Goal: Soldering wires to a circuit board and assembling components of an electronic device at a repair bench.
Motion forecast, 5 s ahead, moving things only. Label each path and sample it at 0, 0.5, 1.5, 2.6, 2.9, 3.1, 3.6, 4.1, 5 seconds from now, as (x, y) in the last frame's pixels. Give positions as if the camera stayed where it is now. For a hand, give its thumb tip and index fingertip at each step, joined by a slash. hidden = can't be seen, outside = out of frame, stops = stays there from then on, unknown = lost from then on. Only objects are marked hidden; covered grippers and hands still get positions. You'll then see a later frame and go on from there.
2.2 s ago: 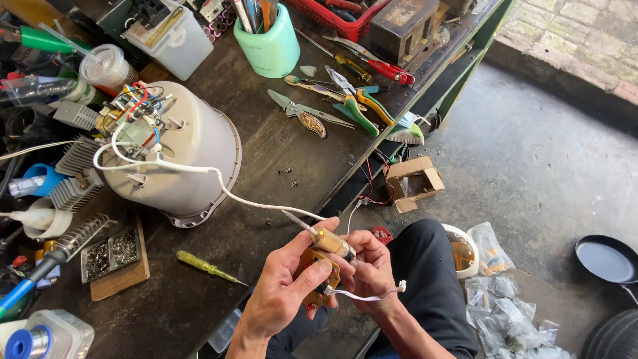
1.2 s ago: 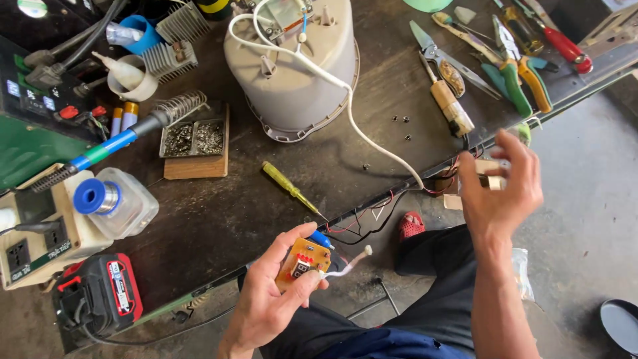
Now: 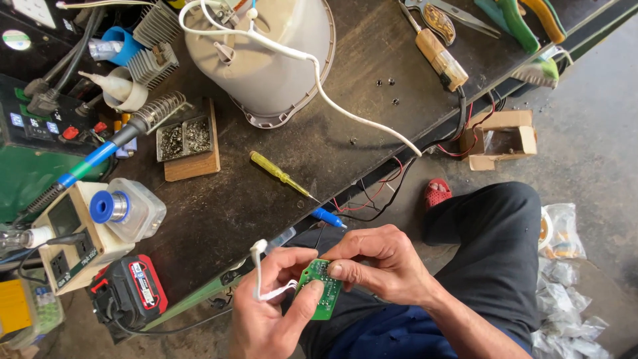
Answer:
small circuit board with white ribbon cable: (319, 289) (324, 290) (347, 293) (352, 297) (356, 294) (355, 281) (350, 276) (350, 279) (346, 304)
left hand: (318, 285)/(317, 259) (322, 281)/(324, 267) (328, 295)/(328, 294) (341, 288)/(330, 284) (344, 287)/(333, 284) (346, 284)/(341, 277) (343, 279)/(338, 275) (338, 294)/(331, 278) (330, 296)/(315, 288)
right hand: (332, 272)/(320, 265) (339, 267)/(321, 264) (363, 287)/(346, 273) (362, 288)/(348, 276) (368, 286)/(353, 274) (364, 272)/(361, 275) (365, 282)/(357, 269) (366, 282)/(352, 273) (360, 284)/(342, 284)

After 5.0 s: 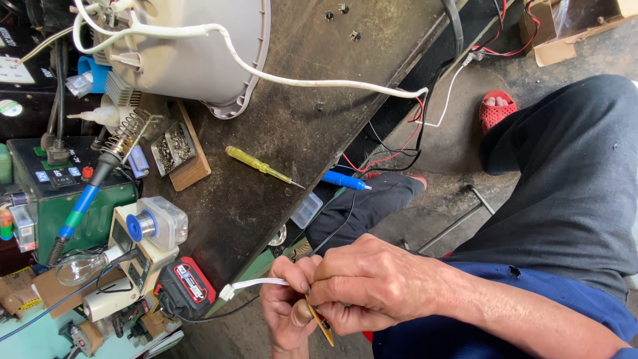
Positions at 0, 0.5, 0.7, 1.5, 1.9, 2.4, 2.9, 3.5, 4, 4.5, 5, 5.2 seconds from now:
small circuit board with white ribbon cable: (319, 319) (322, 318) (324, 313) (312, 281) (257, 241) (229, 221) (231, 214) (237, 208) (244, 208) (245, 211) (243, 210) (241, 206)
yellow tester screwdriver: (263, 167) (263, 167) (263, 167) (263, 167) (263, 167) (251, 158) (296, 204) (299, 231) (309, 203) (308, 201) (307, 198) (304, 215)
left hand: (304, 309)/(301, 292) (306, 308)/(302, 293) (308, 314)/(315, 287) (314, 278)/(307, 256) (255, 250)/(254, 235) (223, 209)/(231, 199) (228, 204)/(235, 195) (238, 197)/(246, 189) (249, 198)/(248, 190) (249, 201)/(246, 192) (248, 201)/(247, 191) (247, 196)/(248, 187)
right hand: (319, 305)/(303, 305) (327, 307)/(314, 303) (323, 308)/(315, 299) (319, 262)/(310, 262) (271, 239)/(275, 235) (254, 168)/(272, 171) (256, 211)/(243, 197) (255, 210)/(255, 209) (257, 200)/(265, 191) (255, 205)/(262, 195) (256, 204)/(264, 195) (258, 208)/(261, 201)

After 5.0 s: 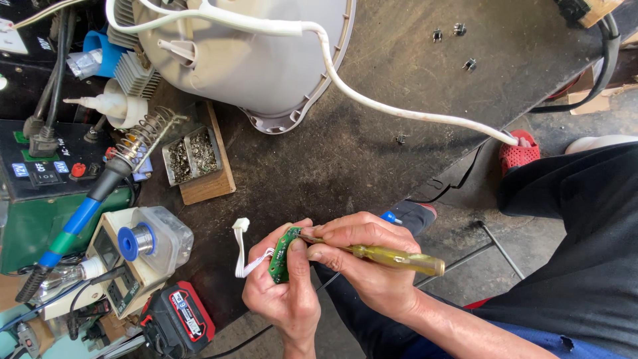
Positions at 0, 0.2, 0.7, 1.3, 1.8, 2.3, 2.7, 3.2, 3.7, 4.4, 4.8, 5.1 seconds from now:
yellow tester screwdriver: (377, 254) (370, 274) (369, 277) (369, 277) (370, 277) (369, 277) (370, 280) (368, 281) (366, 279) (366, 273) (364, 273) (362, 276)
right hand: (314, 257)/(327, 245) (312, 259)/(320, 252) (315, 256)/(317, 247) (312, 256)/(319, 248) (315, 254)/(319, 248) (311, 256)/(316, 248) (313, 259)/(316, 250) (311, 257)/(314, 249) (312, 255)/(314, 246) stops

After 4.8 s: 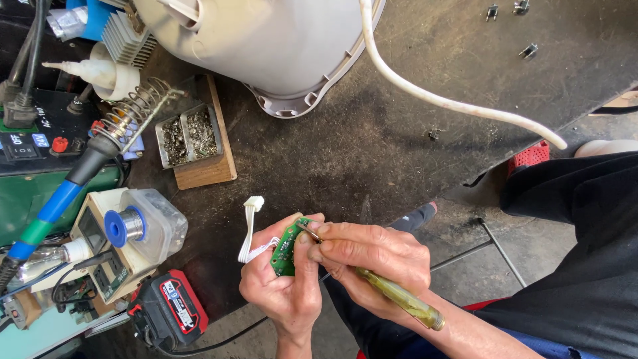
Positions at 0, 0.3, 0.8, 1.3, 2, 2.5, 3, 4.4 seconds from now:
left hand: (305, 238)/(293, 230) (304, 236)/(296, 222) (302, 235)/(293, 223) (304, 235)/(297, 220) (306, 235)/(300, 220) (308, 234)/(302, 222) (305, 234)/(303, 217) (303, 230)/(304, 217)

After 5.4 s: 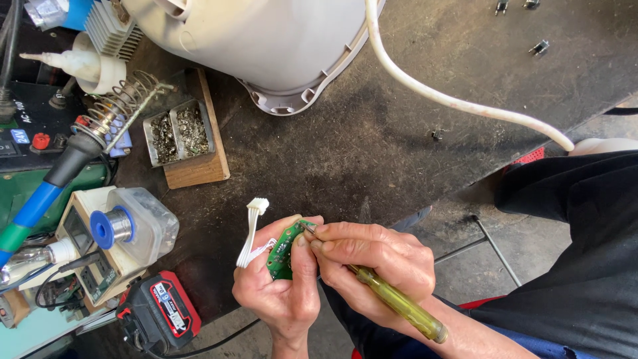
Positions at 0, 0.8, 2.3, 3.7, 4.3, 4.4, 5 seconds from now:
small circuit board with white ribbon cable: (286, 250) (291, 247) (287, 246) (288, 246) (287, 247) (288, 247) (288, 280)
yellow tester screwdriver: (380, 286) (390, 285) (384, 282) (386, 282) (381, 286) (385, 284) (440, 288)
left hand: (299, 235)/(297, 223) (303, 235)/(300, 219) (301, 234)/(298, 222) (302, 234)/(302, 218) (299, 237)/(302, 222) (300, 235)/(297, 219) (293, 279)/(297, 250)
right hand: (312, 256)/(327, 251) (324, 250)/(343, 252) (319, 258)/(333, 252) (321, 258)/(335, 250) (319, 257)/(332, 252) (318, 252)/(330, 252) (395, 275)/(387, 278)

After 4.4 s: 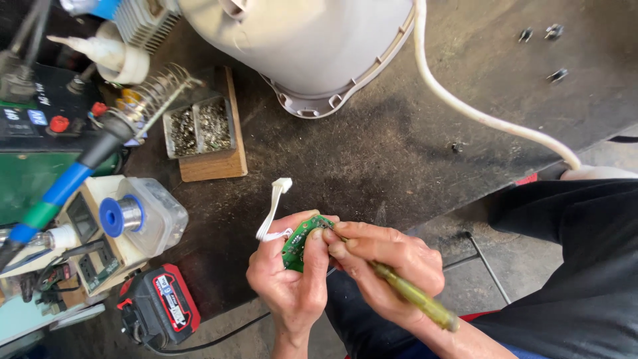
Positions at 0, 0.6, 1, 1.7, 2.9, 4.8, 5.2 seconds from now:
small circuit board with white ribbon cable: (303, 243) (308, 263) (348, 314) (339, 355) (310, 231) (307, 212) (307, 212)
wooden-handled soldering iron: hidden outside outside outside outside (516, 253) outside
yellow tester screwdriver: (397, 283) (443, 279) (425, 311) (435, 323) (529, 268) outside outside
left hand: (316, 232)/(313, 216) (313, 272)/(316, 244) outside outside (281, 219)/(284, 205) (357, 264)/(368, 278) (115, 243)/(75, 197)
right hand: (332, 249)/(345, 250) (404, 277)/(395, 279) (362, 334)/(365, 302) (373, 358)/(366, 339) (543, 318)/(552, 272) (407, 269)/(388, 257) outside/(164, 356)

